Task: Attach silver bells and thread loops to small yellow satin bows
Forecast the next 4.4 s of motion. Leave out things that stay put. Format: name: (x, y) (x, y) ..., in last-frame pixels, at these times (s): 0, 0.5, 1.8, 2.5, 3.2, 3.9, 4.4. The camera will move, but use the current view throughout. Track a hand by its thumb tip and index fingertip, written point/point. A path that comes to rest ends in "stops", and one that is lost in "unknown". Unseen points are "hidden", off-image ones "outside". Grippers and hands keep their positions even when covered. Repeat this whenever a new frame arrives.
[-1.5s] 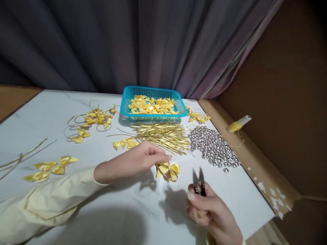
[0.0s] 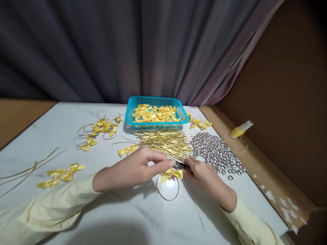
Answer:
yellow satin bow with silver bell and thread loop: (172, 174) (172, 180) (172, 170) (170, 170) (175, 166) (171, 174) (172, 171)
left hand: (173, 164)/(153, 175) (173, 170)/(156, 184) (175, 161)/(176, 170) (171, 153)/(170, 173) (171, 163)/(177, 156) (172, 164)/(174, 159) (173, 159)/(175, 155)
right hand: (186, 168)/(187, 170) (174, 189)/(173, 177) (176, 163)/(171, 163) (180, 170)/(179, 181) (186, 165)/(188, 162) (174, 184)/(176, 172) (175, 179)/(177, 173)

